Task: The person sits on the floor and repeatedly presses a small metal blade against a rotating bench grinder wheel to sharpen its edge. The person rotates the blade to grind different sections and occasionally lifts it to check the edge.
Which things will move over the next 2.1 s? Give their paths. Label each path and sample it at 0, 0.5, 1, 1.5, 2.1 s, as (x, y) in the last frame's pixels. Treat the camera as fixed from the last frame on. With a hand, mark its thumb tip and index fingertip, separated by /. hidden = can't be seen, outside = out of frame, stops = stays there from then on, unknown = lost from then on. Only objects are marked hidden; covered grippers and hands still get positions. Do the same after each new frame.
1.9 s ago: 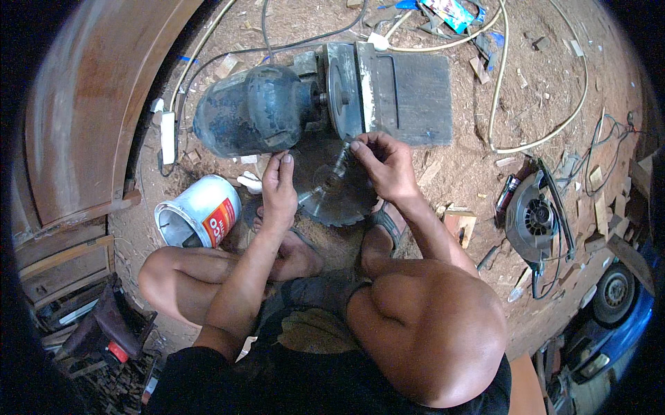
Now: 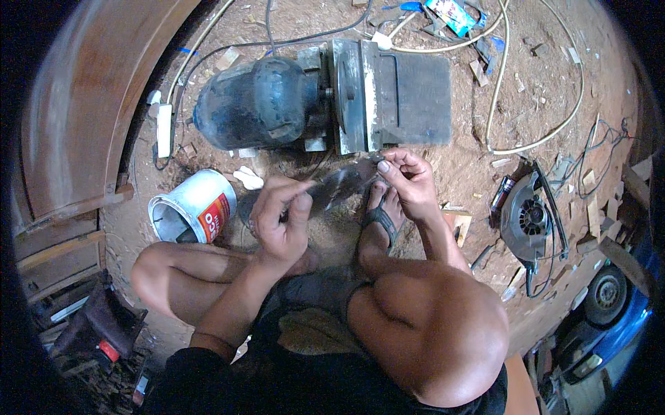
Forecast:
left hand: (305, 193)/(305, 183) (316, 207)/(315, 192) (290, 180)/(296, 174) stops
right hand: (380, 165)/(378, 161) (383, 169)/(381, 153) (385, 186)/(385, 152) (392, 189)/(388, 164) (391, 195)/(385, 177)

